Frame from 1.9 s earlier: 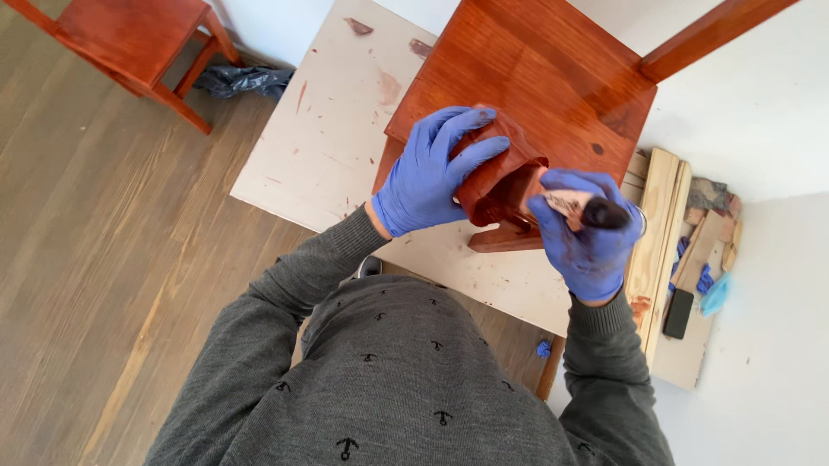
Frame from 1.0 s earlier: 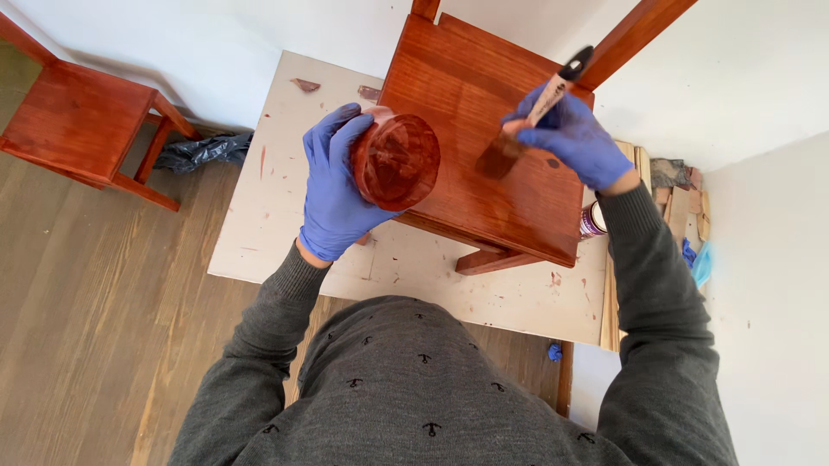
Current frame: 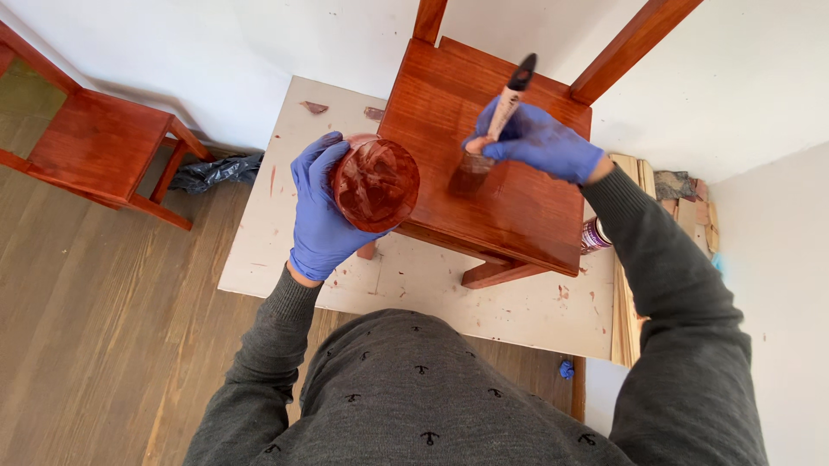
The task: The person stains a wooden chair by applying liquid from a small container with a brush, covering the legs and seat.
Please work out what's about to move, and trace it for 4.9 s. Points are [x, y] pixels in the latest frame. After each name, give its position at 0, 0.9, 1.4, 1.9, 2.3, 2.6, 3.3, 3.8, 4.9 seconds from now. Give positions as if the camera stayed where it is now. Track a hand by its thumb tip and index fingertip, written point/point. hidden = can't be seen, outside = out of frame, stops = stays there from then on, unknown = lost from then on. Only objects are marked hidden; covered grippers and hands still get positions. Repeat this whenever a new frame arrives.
small plastic cup of reddish stain: [374, 183] [386, 188] [396, 187] [378, 197] [381, 195] [381, 191] [377, 185] [374, 196] [497, 238]
paintbrush with black-tipped handle: [495, 126] [512, 106] [543, 120] [555, 22] [510, 18] [514, 13] [474, 96] [501, 20] [557, 63]
left hand: [401, 238]/[345, 147] [410, 227]/[359, 150] [421, 238]/[374, 148] [402, 233]/[348, 158] [408, 228]/[350, 156] [405, 226]/[348, 150] [397, 247]/[345, 146] [401, 234]/[344, 157] [523, 264]/[476, 210]
right hand: [476, 153]/[476, 128] [488, 123]/[496, 116] [521, 142]/[524, 117] [532, 27]/[541, 19] [490, 27]/[497, 22] [491, 22]/[502, 13] [459, 125]/[456, 97] [478, 30]/[491, 22] [546, 68]/[550, 61]

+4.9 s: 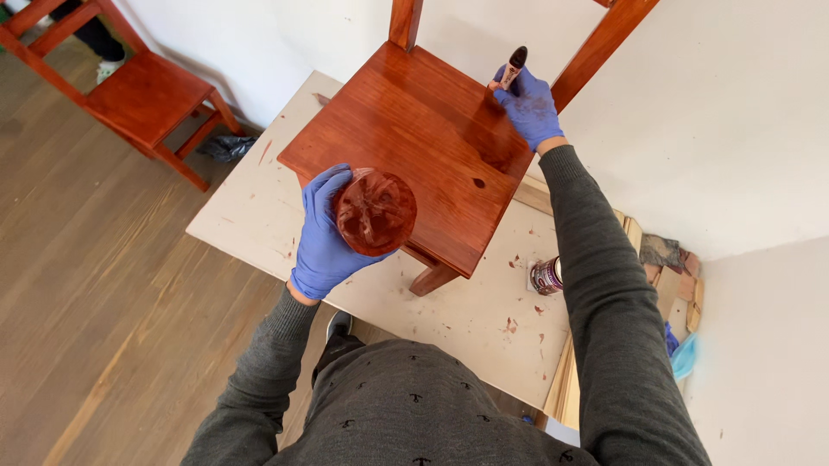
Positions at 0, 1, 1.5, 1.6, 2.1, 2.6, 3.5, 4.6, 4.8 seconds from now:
small plastic cup of reddish stain: [373, 212] [335, 220] [311, 217] [306, 216] [298, 211] [329, 232] [404, 286] [419, 299] [408, 295]
paintbrush with black-tipped handle: [504, 84] [449, 101] [475, 62] [484, 55] [474, 77] [477, 158] [509, 117] [520, 132] [505, 174]
left hand: [401, 247]/[350, 177] [371, 258]/[302, 193] [348, 257]/[279, 192] [341, 247]/[274, 186] [331, 254]/[267, 179] [349, 280]/[311, 190] [435, 314]/[377, 255] [457, 336]/[385, 270] [443, 330]/[378, 267]
right hand: [494, 87]/[498, 81] [425, 112]/[431, 95] [454, 69]/[465, 56] [471, 57]/[477, 51] [451, 85]/[464, 76] [455, 170]/[461, 153] [495, 118]/[506, 116] [504, 139]/[514, 130] [484, 188]/[488, 174]

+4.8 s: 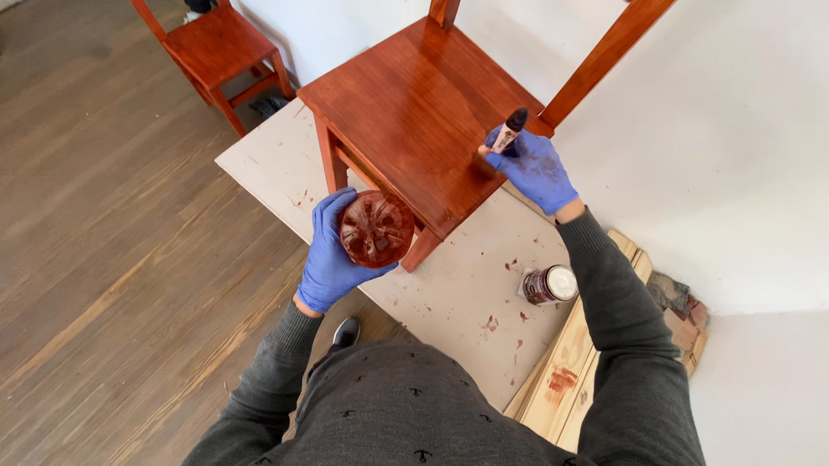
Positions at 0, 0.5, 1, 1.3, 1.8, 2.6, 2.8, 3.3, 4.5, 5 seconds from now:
small plastic cup of reddish stain: [376, 229] [360, 225] [360, 225] [360, 222] [373, 220] [386, 212] [385, 203] [368, 214] [360, 226] [366, 226]
paintbrush with black-tipped handle: [499, 144] [540, 132] [538, 141] [536, 150] [408, 239] [494, 226] [555, 179] [557, 120] [560, 100] [506, 130]
left hand: [401, 272]/[353, 195] [385, 268]/[342, 192] [382, 267]/[343, 190] [381, 265]/[345, 190] [391, 262]/[364, 184] [403, 250]/[376, 175] [406, 239]/[369, 167] [389, 250]/[350, 180] [385, 265]/[343, 195] [386, 268]/[349, 196]
right hand: [475, 153]/[483, 141] [515, 134]/[527, 124] [510, 144]/[524, 131] [490, 150]/[512, 136] [393, 250]/[392, 234] [454, 226]/[465, 214] [522, 165]/[543, 165] [532, 118]/[545, 115] [534, 100]/[549, 97] [481, 138]/[492, 125]

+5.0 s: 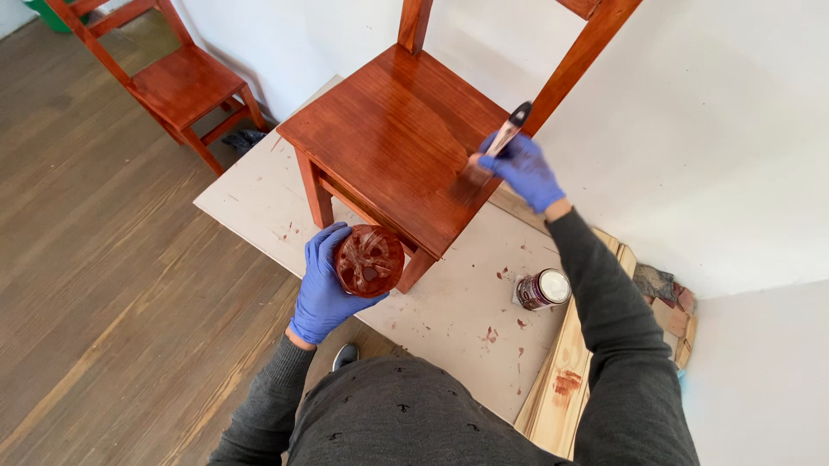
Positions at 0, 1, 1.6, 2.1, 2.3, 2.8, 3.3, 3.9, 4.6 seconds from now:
small plastic cup of reddish stain: [368, 260] [358, 259] [350, 252] [334, 255] [338, 253] [350, 253] [340, 253] [331, 253] [316, 223]
paintbrush with black-tipped handle: [492, 151] [535, 109] [457, 163] [525, 106] [497, 139] [486, 178] [536, 126] [459, 183] [508, 86]
left hand: [392, 299]/[348, 232] [381, 291]/[341, 229] [376, 290]/[330, 224] [357, 286]/[314, 225] [360, 285]/[319, 222] [370, 292]/[335, 221] [358, 293]/[325, 223] [343, 294]/[321, 223] [339, 257]/[298, 192]
right hand: [469, 162]/[477, 148] [518, 109]/[527, 112] [434, 180]/[439, 165] [512, 107]/[517, 104] [488, 138]/[501, 145] [461, 190]/[467, 174] [513, 122]/[522, 123] [435, 194]/[442, 180] [499, 84]/[506, 88]

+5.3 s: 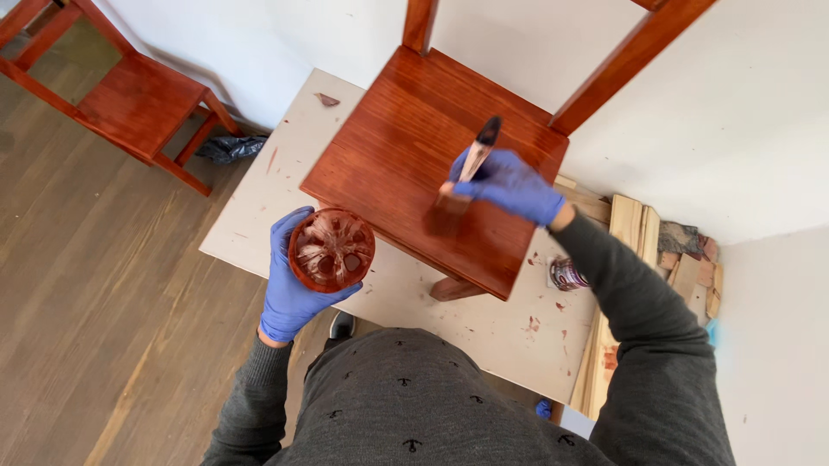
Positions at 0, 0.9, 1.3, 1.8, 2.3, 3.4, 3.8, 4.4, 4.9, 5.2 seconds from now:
small plastic cup of reddish stain: [330, 250] [266, 247] [265, 257] [287, 275] [328, 300] [307, 287] [299, 268] [249, 275] [236, 275] [257, 261]
paintbrush with black-tipped handle: [465, 176] [424, 195] [474, 127] [525, 78] [528, 119] [455, 50] [434, 76] [454, 47] [477, 36] [419, 118]
left hand: [364, 291]/[303, 213] [273, 296]/[249, 209] [283, 295]/[251, 222] [310, 311]/[267, 244] [351, 345]/[298, 270] [335, 329]/[276, 258] [327, 311]/[270, 238] [279, 313]/[220, 247] [263, 317]/[210, 246] [274, 304]/[234, 227]
right hand: [447, 193]/[447, 174] [403, 205]/[408, 199] [453, 136]/[465, 129] [505, 88]/[513, 78] [505, 124]/[512, 110] [431, 64]/[437, 50] [417, 86]/[422, 70] [437, 45]/[447, 37] [461, 29]/[473, 23] [406, 122]/[411, 109]

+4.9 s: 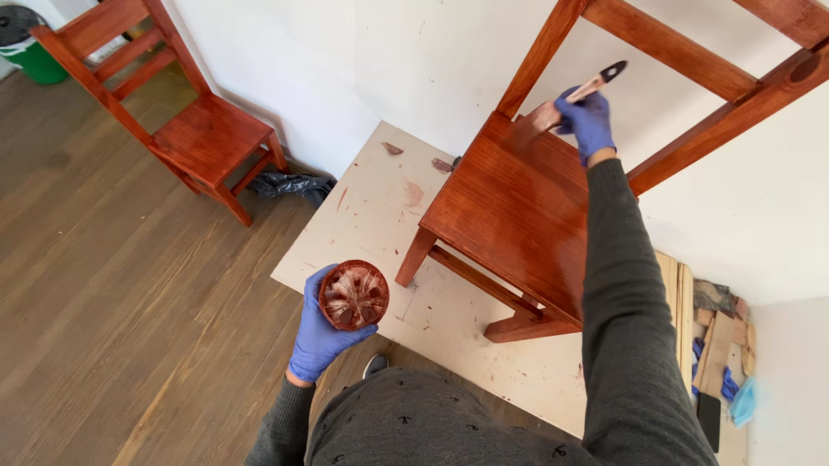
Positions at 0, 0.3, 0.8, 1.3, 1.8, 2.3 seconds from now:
small plastic cup of reddish stain: [352, 295] [372, 283] [384, 255] [364, 216] [355, 188] [368, 186]
paintbrush with black-tipped handle: [566, 105] [521, 167] [544, 124] [544, 77] [543, 77] outside
left hand: [375, 336]/[331, 266] [387, 325]/[352, 251] [402, 293]/[364, 224] [378, 257]/[344, 188] [358, 224]/[341, 160] [371, 218]/[365, 162]
right hand: [553, 99]/[562, 94] [510, 170]/[512, 160] [529, 125]/[537, 121] [540, 84]/[542, 79] [536, 79]/[534, 74] outside

